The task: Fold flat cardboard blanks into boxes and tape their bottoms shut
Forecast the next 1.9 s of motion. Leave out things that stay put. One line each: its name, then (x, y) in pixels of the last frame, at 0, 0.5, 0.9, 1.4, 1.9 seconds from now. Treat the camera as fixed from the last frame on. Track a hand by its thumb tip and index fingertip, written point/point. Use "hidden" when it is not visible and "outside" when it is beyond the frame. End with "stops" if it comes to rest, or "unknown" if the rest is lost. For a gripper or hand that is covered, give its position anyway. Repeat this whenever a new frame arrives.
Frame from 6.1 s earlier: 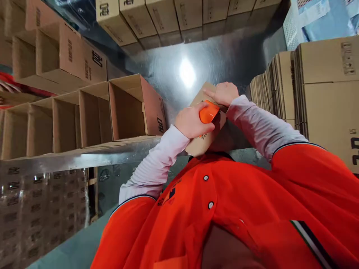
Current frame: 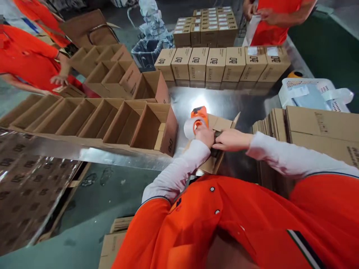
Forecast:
orange tape dispenser: (197, 122) (172, 136) (175, 149) (200, 145) (202, 143)
left hand: (208, 129)/(206, 129) (183, 144)/(179, 138) (188, 161)/(178, 149) (204, 160)/(193, 146) (205, 157)/(200, 142)
right hand: (211, 148)/(210, 145) (196, 149)/(191, 139) (196, 148)/(190, 139) (203, 139)/(198, 139) (203, 131)/(212, 134)

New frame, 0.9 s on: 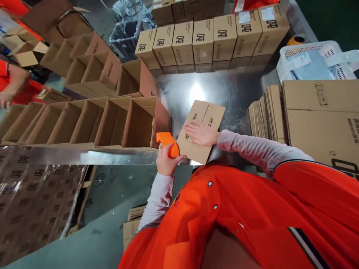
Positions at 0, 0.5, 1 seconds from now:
orange tape dispenser: (168, 144) (190, 138) (192, 135)
left hand: (182, 155)/(171, 144) (195, 153)/(183, 140) (197, 150)/(189, 134)
right hand: (189, 141)/(183, 132) (195, 131)/(190, 131) (193, 122)/(202, 124)

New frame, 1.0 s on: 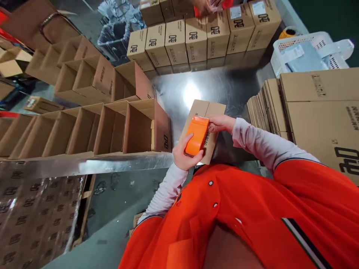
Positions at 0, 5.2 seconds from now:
orange tape dispenser: (196, 135) (205, 151)
brown printed cardboard box: (204, 130) (152, 83)
left hand: (202, 150)/(193, 134) (212, 159)/(205, 146)

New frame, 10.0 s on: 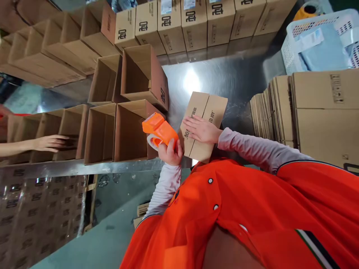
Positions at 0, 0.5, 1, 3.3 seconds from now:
orange tape dispenser: (160, 132) (175, 129) (190, 137) (192, 160)
left hand: (177, 141)/(172, 140) (185, 142)/(164, 130) (198, 152)/(186, 140) (195, 174)/(190, 160)
right hand: (187, 136)/(182, 126) (193, 129)/(184, 129) unknown

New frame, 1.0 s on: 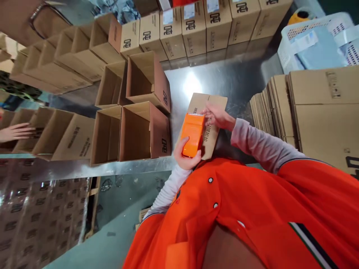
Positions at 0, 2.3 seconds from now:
orange tape dispenser: (192, 134) (195, 158)
left hand: (200, 148)/(188, 138) (198, 172)/(192, 159)

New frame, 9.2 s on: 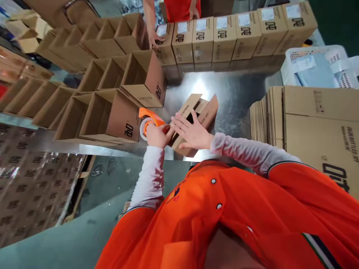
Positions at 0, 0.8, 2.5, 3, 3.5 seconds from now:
orange tape dispenser: (151, 122) (185, 124) (161, 164) (161, 160) (160, 158)
left hand: (173, 127)/(168, 126) (188, 136)/(178, 121) (159, 172)/(165, 154) unknown

